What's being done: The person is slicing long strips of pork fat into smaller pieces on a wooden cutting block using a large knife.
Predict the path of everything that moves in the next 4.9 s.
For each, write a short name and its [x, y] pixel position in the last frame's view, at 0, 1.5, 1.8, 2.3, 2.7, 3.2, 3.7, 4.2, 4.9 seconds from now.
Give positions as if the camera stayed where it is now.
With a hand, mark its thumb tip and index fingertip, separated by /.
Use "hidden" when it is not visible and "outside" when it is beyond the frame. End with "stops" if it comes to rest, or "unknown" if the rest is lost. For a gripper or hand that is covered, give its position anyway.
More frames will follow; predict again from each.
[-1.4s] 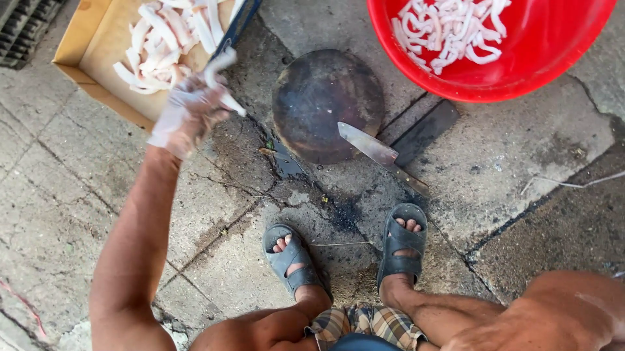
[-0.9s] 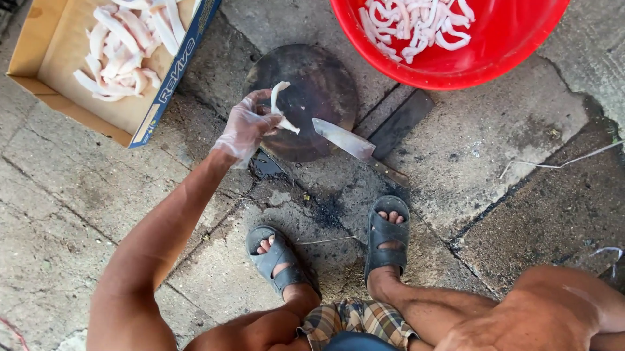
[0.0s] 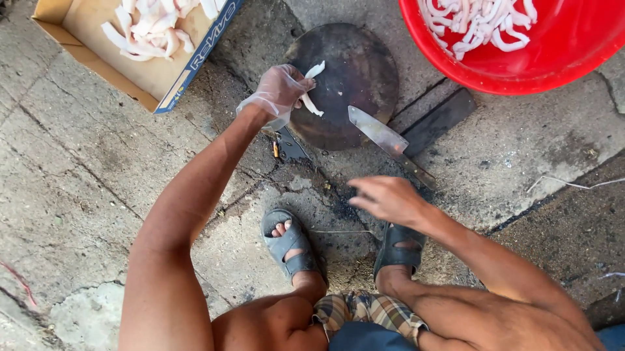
large kitchen knife: [392, 144] [418, 130] [414, 133] [413, 133] [408, 129] [388, 130] [385, 127] [364, 110] [357, 104]
thin pork fat strip: [306, 90] [359, 92] [342, 87] [326, 79] [343, 84] stops
left hand: [314, 81]/[308, 84] [366, 92]/[366, 84] [332, 71]/[342, 55] [339, 73]/[341, 61] [354, 156]/[366, 139] [323, 48]/[328, 46] [323, 65]/[335, 65] [332, 101]/[340, 89] [328, 88]/[330, 79]
right hand: [354, 201]/[349, 183] [422, 172]/[422, 162] [420, 171]/[420, 163] [421, 168]/[419, 162] [416, 166]/[411, 162] [397, 168]/[403, 147] [391, 171]/[394, 140] [374, 157]/[368, 127] [368, 156]/[362, 126]

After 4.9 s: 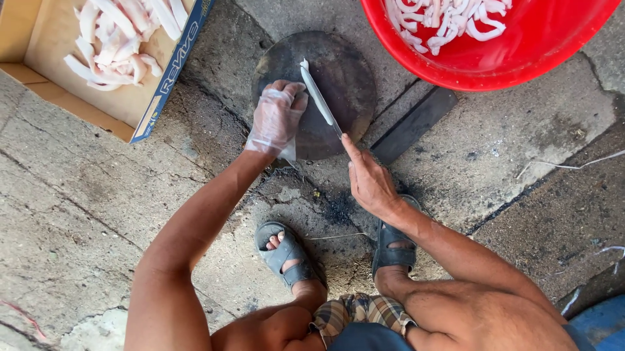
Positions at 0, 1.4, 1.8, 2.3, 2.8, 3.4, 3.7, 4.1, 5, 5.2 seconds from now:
large kitchen knife: [331, 119] [322, 100] [327, 112] [359, 168] [363, 165] [359, 156] [355, 156] [339, 140] [342, 127] [342, 128]
thin pork fat strip: [315, 94] [314, 93] [317, 97] [314, 96] [309, 100] [305, 99] [302, 99] [304, 96] [299, 82] [305, 82]
left hand: [304, 99]/[305, 90] [309, 92]/[309, 86] [309, 86]/[306, 80] [293, 86]/[300, 77] [284, 81]/[292, 59] [288, 94]/[288, 61] [294, 101]/[294, 73] [294, 115]/[291, 92] [288, 87]/[292, 96] [273, 74]/[285, 81]
right hand: [350, 166]/[341, 137] [342, 148]/[334, 117] [342, 159]/[339, 128] [386, 214]/[378, 185] [383, 208]/[382, 176] [381, 198]/[378, 167] [375, 198]/[373, 166] [368, 180]/[352, 151] [364, 162]/[359, 130] [364, 162]/[360, 131]

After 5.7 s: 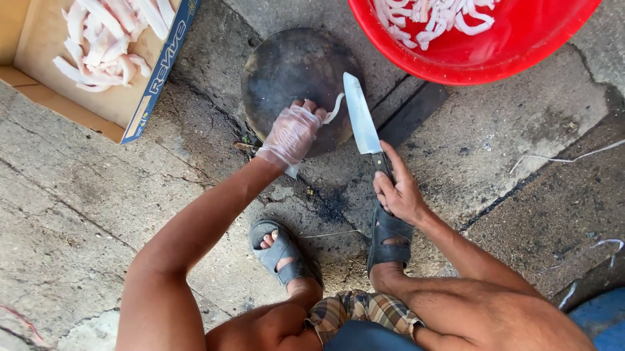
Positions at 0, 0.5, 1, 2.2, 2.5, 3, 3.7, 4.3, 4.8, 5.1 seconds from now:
large kitchen knife: [367, 137] [366, 148] [340, 151] [354, 160] [352, 158] [354, 158] [362, 131] [333, 111] [324, 104] [317, 104]
thin pork fat strip: [332, 112] [315, 107] [309, 103] hidden hidden hidden hidden hidden hidden hidden
wide pork fat strip: hidden hidden hidden hidden hidden hidden [302, 93] [293, 80] stops
left hand: [316, 128]/[320, 113] [300, 107]/[305, 107] [314, 114]/[309, 85] [152, 32]/[153, 29] [154, 43]/[150, 32] [150, 20]/[142, 5] [296, 86]/[295, 81] [284, 92]/[280, 81] [299, 111]/[296, 101] [297, 93]/[285, 70]
right hand: [381, 175]/[384, 144] [379, 184]/[380, 154] [360, 182]/[354, 152] [371, 198]/[371, 165] [367, 197]/[367, 163] [369, 200]/[372, 165] [378, 174]/[375, 145] [352, 160]/[345, 132] [346, 152]/[337, 122] [341, 152]/[329, 124]

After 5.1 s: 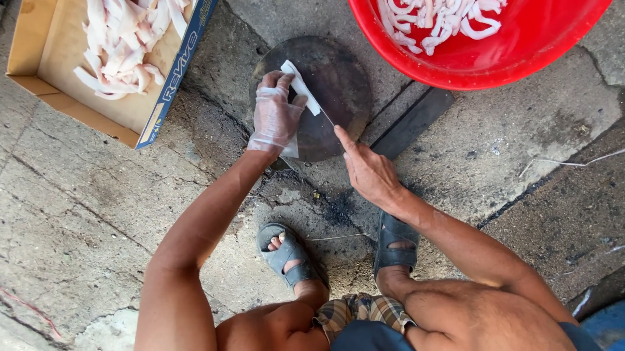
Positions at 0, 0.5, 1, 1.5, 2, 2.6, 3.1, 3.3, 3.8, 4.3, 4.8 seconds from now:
large kitchen knife: [323, 111] [321, 112] [321, 112] [318, 110] [306, 91] [352, 141] [321, 116] [315, 113] [313, 110] [311, 108] [298, 89]
left hand: [304, 100]/[292, 77] [304, 102]/[292, 78] [304, 103]/[292, 77] [305, 98]/[292, 72] [305, 98]/[291, 73] [299, 97]/[291, 76] [287, 84]/[285, 80] stops
right hand: [347, 158]/[335, 130] [346, 157]/[333, 129] [347, 159]/[333, 129] [344, 157]/[332, 126] [331, 142]/[319, 109] [370, 190]/[372, 161] [339, 159]/[337, 128] [334, 159]/[331, 128] [333, 161]/[327, 129] [334, 158]/[325, 125] [325, 141]/[312, 106]

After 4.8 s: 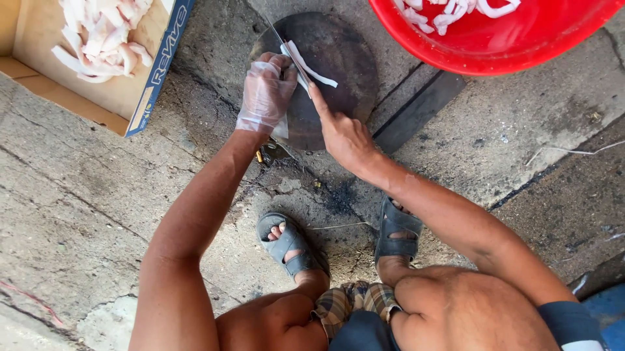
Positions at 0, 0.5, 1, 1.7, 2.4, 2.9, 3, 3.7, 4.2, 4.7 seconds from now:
large kitchen knife: [300, 70] [354, 151] [346, 134] [332, 110] [333, 113] [319, 93] [319, 96] [307, 84] [360, 128] [356, 117]
wide pork fat strip: [302, 68] [307, 73] [305, 72] [305, 72] [297, 67] [300, 68] [301, 69] [301, 66] [300, 56] [296, 60]
left hand: [293, 66]/[293, 62] [290, 65]/[290, 62] [288, 65]/[288, 48] [286, 66]/[280, 56] [287, 81]/[282, 62] [277, 80]/[280, 65] [275, 81]/[279, 63] [281, 74]/[280, 69] [310, 61]/[279, 35] [288, 55]/[279, 21]
right hand: [329, 126]/[315, 89] [381, 196]/[374, 166] [367, 182]/[366, 149] [352, 155]/[350, 119] [353, 155]/[350, 121] [346, 138]/[334, 105] [346, 139]/[334, 106] [337, 136]/[320, 101] [379, 174]/[377, 136] [373, 163]/[375, 124]

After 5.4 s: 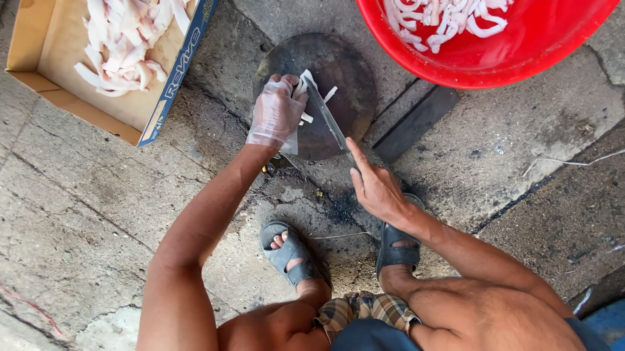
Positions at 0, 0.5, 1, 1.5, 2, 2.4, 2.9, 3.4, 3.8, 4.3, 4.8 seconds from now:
large kitchen knife: [336, 132] [333, 119] [328, 119] [328, 120] [326, 118] [322, 122] [316, 98] [371, 139] [386, 147] [349, 156] [370, 159]
wide pork fat strip: [307, 92] [304, 92] [303, 93] [304, 93] [305, 93] [305, 98] [307, 101] [302, 95] [326, 101] [326, 105] [429, 12]
left hand: [303, 96]/[297, 86] [302, 101]/[296, 92] [304, 101]/[297, 91] [300, 93]/[299, 72] [298, 96]/[299, 76] [306, 94]/[304, 74] [308, 99]/[307, 84] [293, 96]/[282, 75] [335, 128]/[325, 97] [331, 123]/[325, 104] [419, 36]/outside
right hand: [356, 175]/[348, 143] [350, 168]/[343, 135] [344, 165]/[336, 133] [344, 168]/[342, 136] [341, 166]/[339, 132] [336, 171]/[328, 132] [336, 153]/[327, 116] [386, 178]/[385, 145] [396, 183]/[401, 152] [369, 188]/[366, 157] [380, 198]/[386, 164]

